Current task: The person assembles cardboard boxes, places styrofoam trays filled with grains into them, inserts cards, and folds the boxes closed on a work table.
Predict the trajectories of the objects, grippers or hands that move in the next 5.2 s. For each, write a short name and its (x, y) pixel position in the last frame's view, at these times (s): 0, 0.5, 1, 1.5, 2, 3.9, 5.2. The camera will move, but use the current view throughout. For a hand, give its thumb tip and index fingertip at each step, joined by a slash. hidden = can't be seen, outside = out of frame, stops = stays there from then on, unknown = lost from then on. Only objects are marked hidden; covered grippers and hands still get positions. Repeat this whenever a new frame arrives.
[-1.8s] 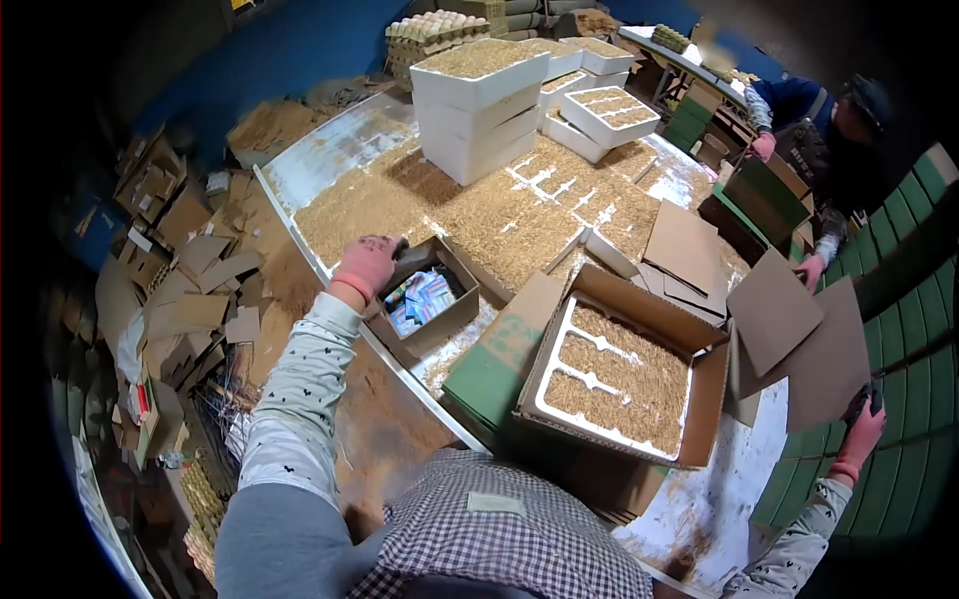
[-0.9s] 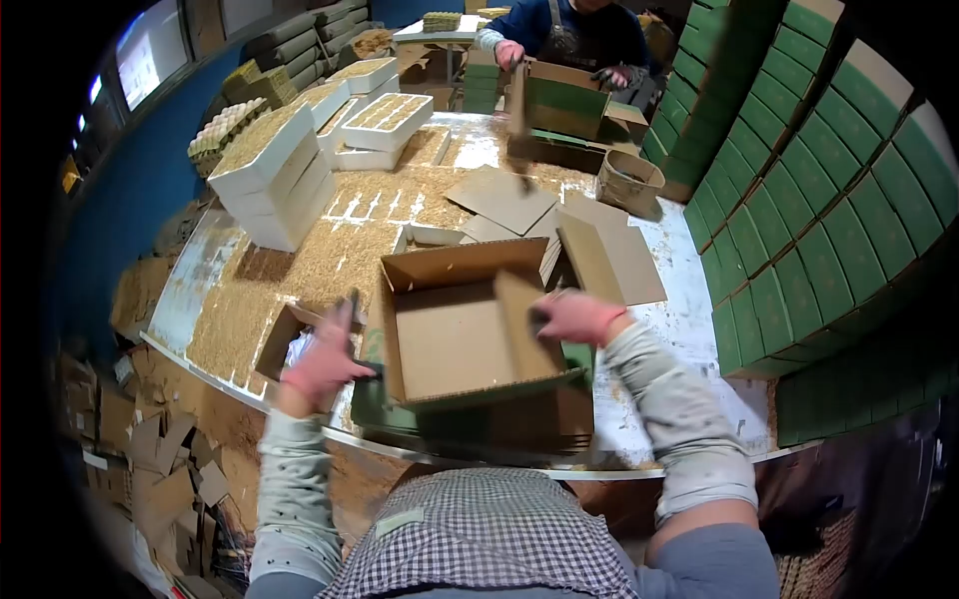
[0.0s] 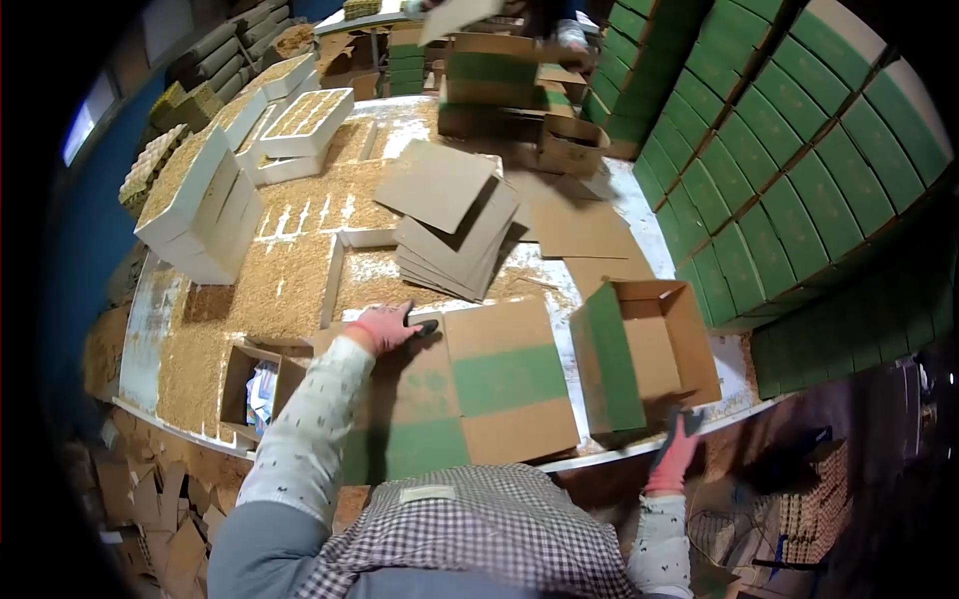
green and brown cardboard box: (457, 389) (411, 396) (418, 399) (438, 343) (433, 377) (449, 373) (449, 373)
white foam tray of grains: (195, 374) (195, 374) (195, 374) (195, 374) (195, 374) (393, 298) (354, 320)
cardboard liner sheet: (435, 184) (435, 184) (435, 184) (435, 184) (435, 184) hidden (401, 151)
left hand: (425, 325)/(406, 306) (395, 481)/(393, 470) (399, 492)/(389, 465) (331, 352)/(311, 300) (344, 309)/(322, 289) (306, 365)/(298, 320) (315, 357)/(295, 306)
right hand: (672, 416)/(691, 401) (479, 303)/(487, 261) (481, 407)/(501, 329) (504, 432)/(427, 360) (470, 334)/(469, 302) (551, 314)/(531, 289) (430, 176)/(431, 153)

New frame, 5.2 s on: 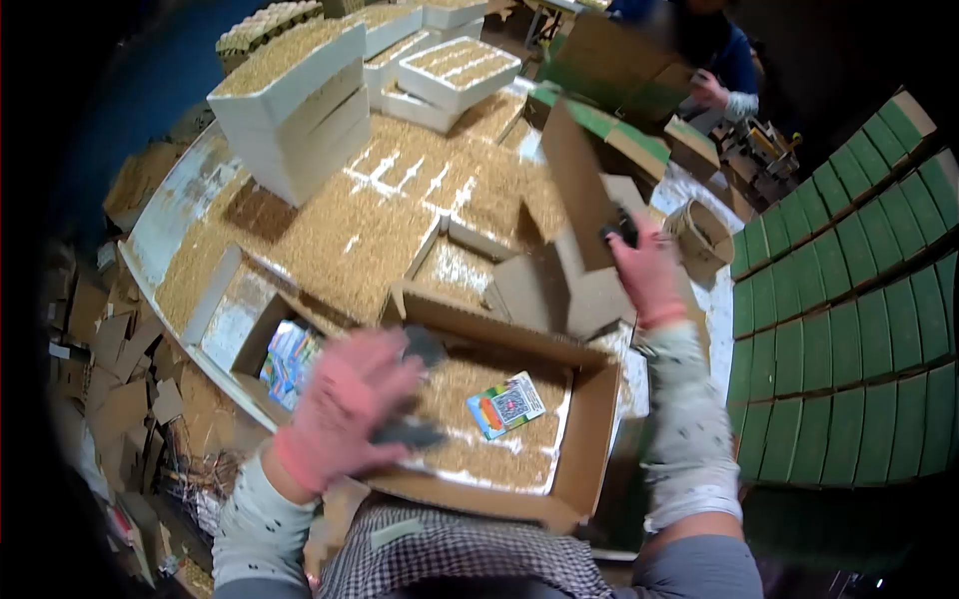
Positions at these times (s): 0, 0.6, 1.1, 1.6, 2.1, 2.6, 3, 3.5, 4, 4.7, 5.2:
green and brown cardboard box: (487, 416) (478, 405) (554, 501) (716, 493) stops
green and brown cardboard box: (389, 473) (389, 473) (389, 473) (389, 473) (534, 415) (511, 419) (526, 429) (520, 439) (488, 416) (467, 414) (500, 418)
white foam tray of grains: (195, 270) (195, 270) (195, 270) (195, 270) (195, 270) (195, 270) (195, 270) (195, 270) (195, 270) (183, 291) (477, 321)
cardboard liner sheet: (578, 187) (458, 435) (580, 532) (723, 494) hidden hidden hidden hidden hidden hidden hidden
left hand: (405, 432)/(404, 366) (373, 440)/(352, 338) (506, 487)/(517, 432) (675, 418)/(673, 401) (555, 460)/(605, 404) (418, 462)/(408, 369) (543, 407)/(520, 377) (333, 442)/(344, 402) (185, 324)/(176, 332) (164, 332)/(164, 330) (288, 391)/(323, 357)
right hand: (605, 245)/(616, 218) (559, 463)/(566, 447) (591, 568)/(629, 535) (694, 539)/(699, 527) (665, 521)/(730, 471) (585, 454)/(631, 382) (623, 499)/(635, 467) (638, 520)/(660, 488) (547, 510)/(543, 471) (515, 508)/(513, 467) (693, 469)/(649, 389)

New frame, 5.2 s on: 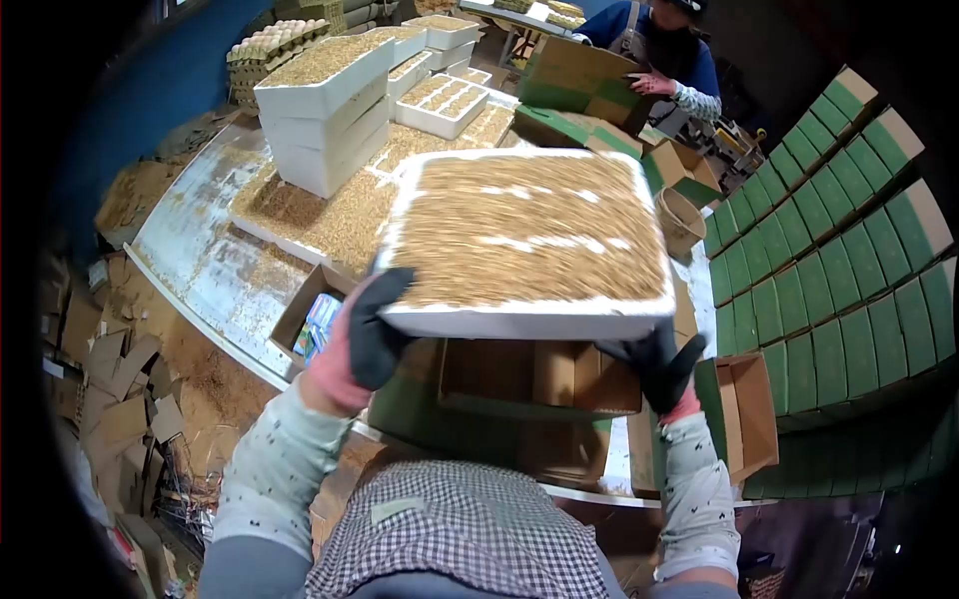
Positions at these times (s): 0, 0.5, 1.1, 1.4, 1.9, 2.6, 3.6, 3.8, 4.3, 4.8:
green and brown cardboard box: (539, 377) (539, 377) (539, 377) (539, 377) (548, 343) (531, 366) (754, 426) (755, 415) stops
green and brown cardboard box: (420, 412) (420, 412) (420, 412) (420, 412) (420, 412) (420, 412) (516, 397) (507, 380) (566, 341) (570, 351)
white foam tray of grains: (527, 243) (531, 333) (532, 350) (532, 350) (530, 358) (527, 370) hidden hidden hidden hidden
small colorful card: hidden hidden (319, 292) (579, 301) hidden hidden hidden hidden hidden hidden
cardboard liner sheet: hidden (575, 244) (575, 244) (581, 243) (562, 338) (514, 368) (752, 435) (792, 439) hidden hidden
left hand: (391, 281)/(416, 263) (394, 315)/(373, 274) (305, 321)/(295, 288) (501, 355)/(524, 307) (498, 357)/(506, 327) (495, 369)/(487, 324) (581, 371)/(601, 326) (546, 335)/(548, 298) (563, 510)/(591, 489) (579, 315)/(554, 296)
right hand: (701, 333)/(654, 294) (622, 384)/(623, 364) (640, 285)/(643, 290) (607, 266)/(613, 273) (533, 393)/(527, 373) (578, 413)/(613, 379) (762, 453)/(761, 454) (804, 484)/(817, 468) (647, 327)/(673, 282) (588, 419)/(589, 377)

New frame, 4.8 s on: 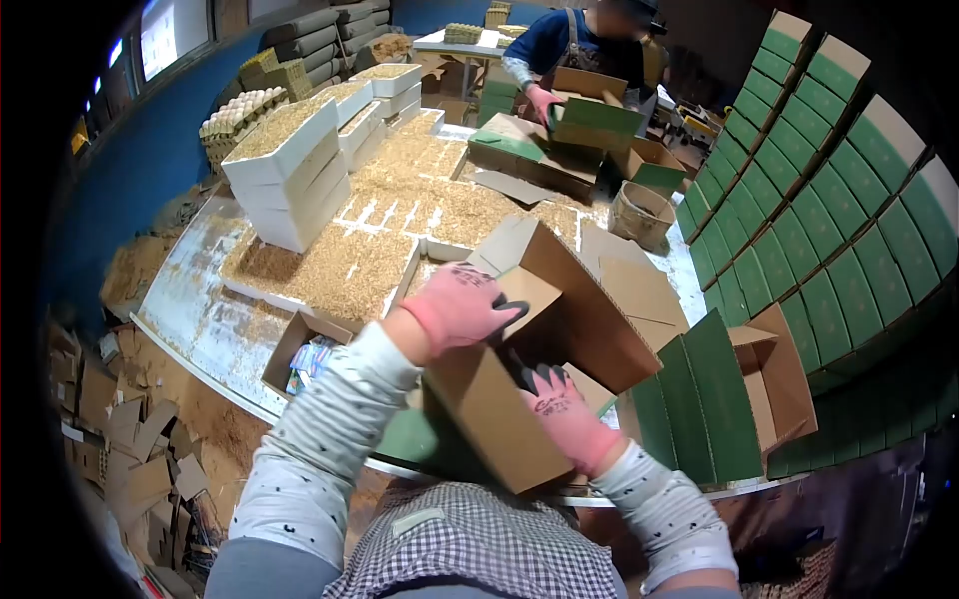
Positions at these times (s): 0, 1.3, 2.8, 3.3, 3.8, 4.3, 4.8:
green and brown cardboard box: (532, 356) (505, 374) (480, 367) (480, 367) (480, 367) (481, 370) (476, 374)
white foam tray of grains: (352, 277) (363, 267) (479, 370) (479, 370) (479, 370) hidden hidden
small colorful card: hidden hidden (290, 331) (529, 316) (529, 316) hidden hidden
cardboard liner sheet: (536, 264) (536, 264) (536, 264) (536, 264) (502, 253) (482, 381) (477, 387)
left hand: (509, 315)/(486, 302) (345, 286)/(331, 290) (281, 346)/(275, 331) (400, 327)/(399, 277) (413, 406)/(422, 355) (423, 391)/(446, 361) (428, 404)/(401, 352)
right hand: (539, 416)/(530, 374) (549, 437)/(543, 407) (560, 264)/(557, 271) (577, 242)/(590, 231) (559, 221)/(565, 219) (537, 410)/(535, 395) (549, 372)/(566, 358)

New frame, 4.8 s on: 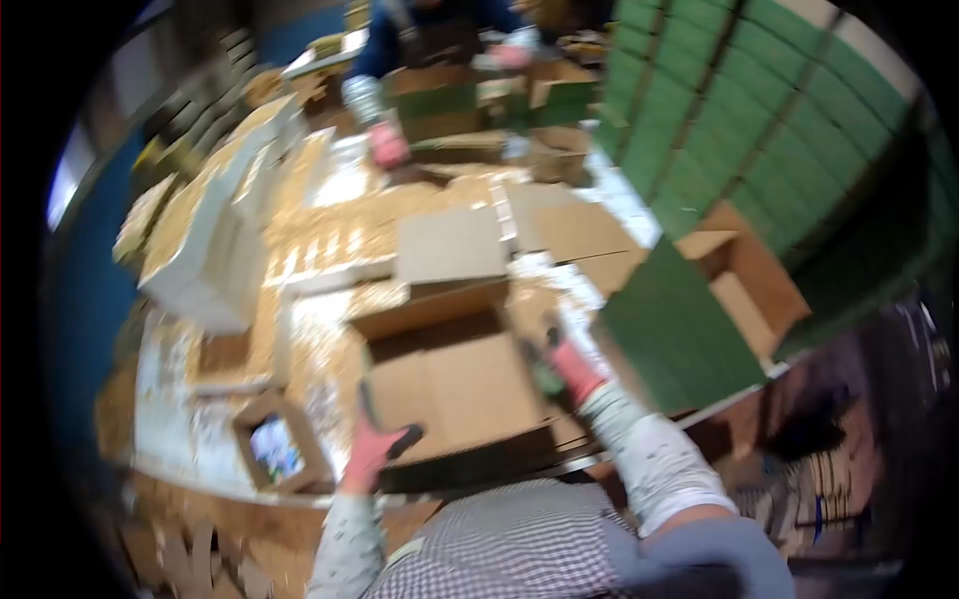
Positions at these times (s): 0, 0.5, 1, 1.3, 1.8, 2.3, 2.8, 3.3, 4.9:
green and brown cardboard box: (450, 382) (791, 261) (744, 276) stops
cardboard liner sheet: (457, 392) (795, 263) (752, 280) (745, 272) hidden hidden hidden hidden hidden
left hand: (417, 431)/(372, 389) (651, 279)/(647, 257) (646, 262)/(644, 251) (596, 269)/(600, 266) (606, 364)/(598, 342) outside outside outside outside
right hand: (519, 353)/(531, 330) (840, 371)/(840, 340) (799, 300)/(804, 300) (807, 359)/(810, 343) (666, 445)/(656, 436) unknown

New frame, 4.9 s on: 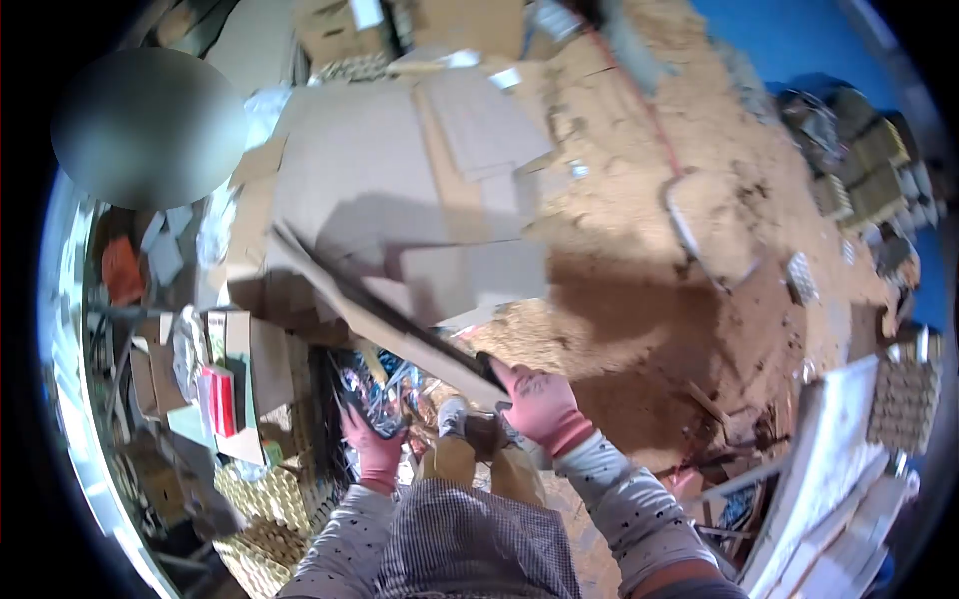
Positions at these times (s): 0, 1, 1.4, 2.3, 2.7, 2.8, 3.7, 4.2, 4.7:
bunch of cardboard sheets: (393, 322) hidden outside hidden outside outside hidden hidden hidden
gray-brown cardboard sheet: hidden hidden (839, 522) (823, 572) (807, 557) (814, 538) stops
left hand: (410, 422)/(367, 399) outside (835, 544)/(850, 537) outside/(832, 593) (841, 566)/(851, 546) (839, 553)/(850, 538) outside unknown

